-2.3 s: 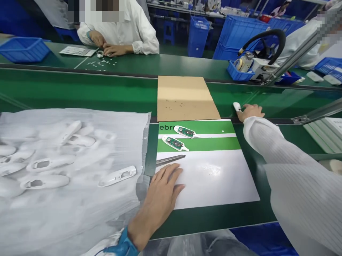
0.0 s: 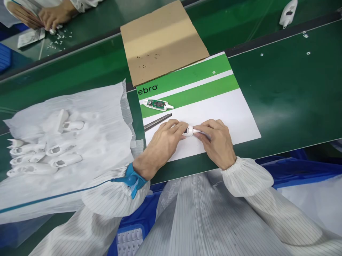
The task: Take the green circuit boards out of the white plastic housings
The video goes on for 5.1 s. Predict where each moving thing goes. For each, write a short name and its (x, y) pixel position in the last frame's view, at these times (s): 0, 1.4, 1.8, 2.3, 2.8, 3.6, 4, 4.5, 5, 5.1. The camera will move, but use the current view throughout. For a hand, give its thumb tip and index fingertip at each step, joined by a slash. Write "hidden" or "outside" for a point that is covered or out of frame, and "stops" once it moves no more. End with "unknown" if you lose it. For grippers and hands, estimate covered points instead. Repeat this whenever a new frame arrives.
white housing with green circuit board: (188, 133) (179, 137) (183, 138) (182, 138) (182, 140) (184, 150) (176, 145) (186, 148) (190, 147) (188, 151)
white plastic housing cover: (185, 131) (179, 135) (184, 136) (182, 137) (182, 139) (185, 147) (178, 142) (187, 148) (190, 146) (188, 150)
left hand: (185, 135)/(189, 127) (178, 137)/(181, 127) (183, 140)/(184, 134) (181, 141)/(183, 135) (187, 125)/(186, 122) (189, 155)/(184, 146) (187, 142)/(177, 132) (190, 129)/(189, 134) (183, 145)/(186, 144) (180, 140)/(185, 149)
right hand: (196, 132)/(192, 129) (191, 132)/(185, 127) (186, 139)/(185, 132) (182, 142)/(183, 132) (181, 143)/(183, 134) (193, 144)/(195, 138) (188, 145)/(184, 140) (187, 146)/(180, 142) (199, 145)/(196, 139) (201, 141)/(194, 142)

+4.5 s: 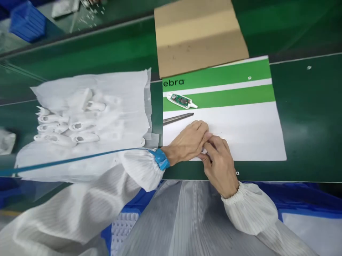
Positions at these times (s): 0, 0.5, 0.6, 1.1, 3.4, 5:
white housing with green circuit board: (204, 151) (204, 144) (203, 146) (205, 132) (223, 137) (340, 30)
white plastic housing cover: (204, 151) (205, 143) (203, 146) (205, 132) (223, 137) (340, 29)
white housing with green circuit board: hidden hidden hidden hidden outside (179, 20)
white housing with green circuit board: hidden hidden hidden hidden (146, 18) (170, 26)
left hand: (211, 133)/(208, 137) (203, 148)/(205, 146) (202, 143)/(203, 152) (198, 136)/(197, 140) (214, 156)/(208, 141) (173, 139)/(175, 135)
right hand: (204, 149)/(198, 143) (221, 151)/(216, 144) (225, 149)/(213, 147) (218, 128)/(213, 129) (212, 129)/(215, 144) (174, 37)/(180, 28)

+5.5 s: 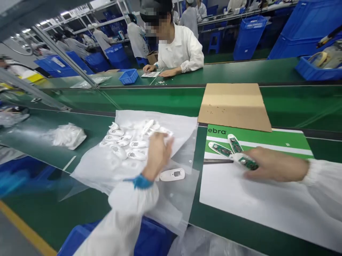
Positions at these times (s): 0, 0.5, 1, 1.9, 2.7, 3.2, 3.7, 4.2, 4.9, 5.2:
white housing with green circuit board: (246, 161) (244, 186) (242, 183) (244, 184) (244, 184) (243, 183) (241, 188) (247, 189) (247, 194) (249, 194)
white plastic housing cover: hidden hidden hidden (240, 180) (241, 181) (240, 181) (238, 185) (241, 188) (243, 193) (242, 194)
white foam sheet: (142, 148) (145, 144) (148, 140) (149, 150) stops
right hand: (242, 169)/(245, 167) (257, 191)/(252, 182) (252, 184)/(249, 184) (254, 188)/(248, 183) (248, 183)/(245, 178) (243, 182)/(239, 173) (249, 189)/(243, 182) (247, 192)/(243, 191) (244, 195)/(240, 186) (244, 195)/(239, 186)

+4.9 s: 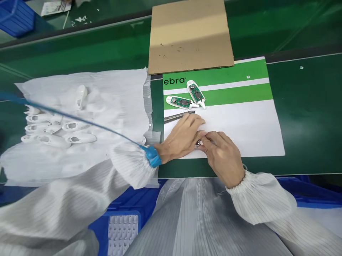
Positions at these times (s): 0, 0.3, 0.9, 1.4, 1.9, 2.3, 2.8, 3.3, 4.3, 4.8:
white housing with green circuit board: (199, 143) (200, 139) (194, 165) (191, 167) (190, 150) (199, 146) (208, 150) (226, 123) hidden hidden
white housing with green circuit board: (196, 93) (196, 93) (196, 93) (196, 93) (196, 93) (196, 93) (196, 93) (196, 93) (200, 96) (200, 122)
white plastic housing cover: (199, 143) (200, 139) (194, 164) (191, 166) (190, 149) (199, 146) (208, 149) (226, 123) hidden hidden
white plastic housing cover: (76, 126) (76, 126) (76, 126) (76, 126) (76, 126) (76, 126) (76, 126) (76, 126) (67, 122) (61, 120)
left hand: (204, 133)/(204, 127) (203, 131)/(199, 135) (193, 147)/(197, 147) (205, 164)/(202, 152) (203, 145)/(199, 131) (211, 134)/(210, 133) (207, 152)/(203, 142) (191, 149)/(192, 137) (72, 128)/(75, 130) (67, 112)/(68, 122)
right hand: (200, 144)/(198, 137) (200, 144)/(197, 137) (213, 146)/(206, 151) (215, 144)/(213, 162) (203, 148)/(205, 137) (203, 147)/(202, 143) (209, 149)/(212, 142) (228, 124)/(230, 119) (205, 100)/(208, 92) (209, 125)/(207, 113)

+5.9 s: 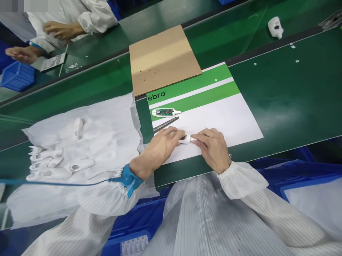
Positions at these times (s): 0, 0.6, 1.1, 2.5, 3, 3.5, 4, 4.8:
white housing with green circuit board: (185, 139) (187, 138) (187, 137) (173, 146) (172, 148) (178, 146) (175, 144) (179, 158)
white plastic housing cover: (184, 137) (186, 137) (186, 136) (173, 145) (172, 147) (179, 146) (175, 144) (179, 158)
left hand: (179, 141)/(185, 135) (180, 141)/(185, 135) (178, 141)/(185, 135) (178, 146)/(181, 136) (181, 147)/(181, 138) (183, 147)/(185, 148) (185, 133)/(188, 129) (184, 163)/(180, 156)
right hand: (193, 139)/(190, 137) (194, 139)/(190, 136) (193, 139)/(190, 137) (191, 137)/(187, 134) (188, 143)/(187, 139) (189, 143)/(187, 144) (184, 146)/(182, 142) (192, 154)/(193, 151)

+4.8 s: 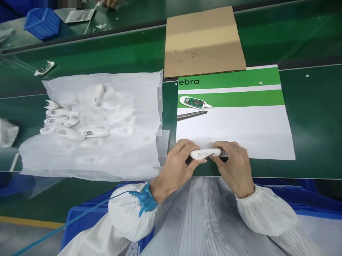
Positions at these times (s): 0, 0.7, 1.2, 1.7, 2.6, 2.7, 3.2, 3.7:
white housing with green circuit board: (193, 103) (193, 103) (190, 102) (199, 142) (210, 142) (210, 142) (205, 141) (207, 143)
white housing with green circuit board: (205, 154) (289, 48) outside stops
white plastic housing cover: (205, 153) (289, 48) outside stops
white plastic housing cover: (95, 132) (95, 132) (95, 132) (131, 134) (203, 139) (204, 139) (201, 137) (204, 140)
left hand: (204, 159)/(200, 151) (188, 146)/(190, 134) (149, 139)/(152, 133) unknown
right hand: (210, 152)/(212, 149) (296, 49)/(295, 55) (201, 108)/(200, 101) (211, 144)/(208, 135) (216, 142)/(211, 139) (215, 142)/(211, 139) (208, 139)/(207, 133) (210, 139)/(207, 132)

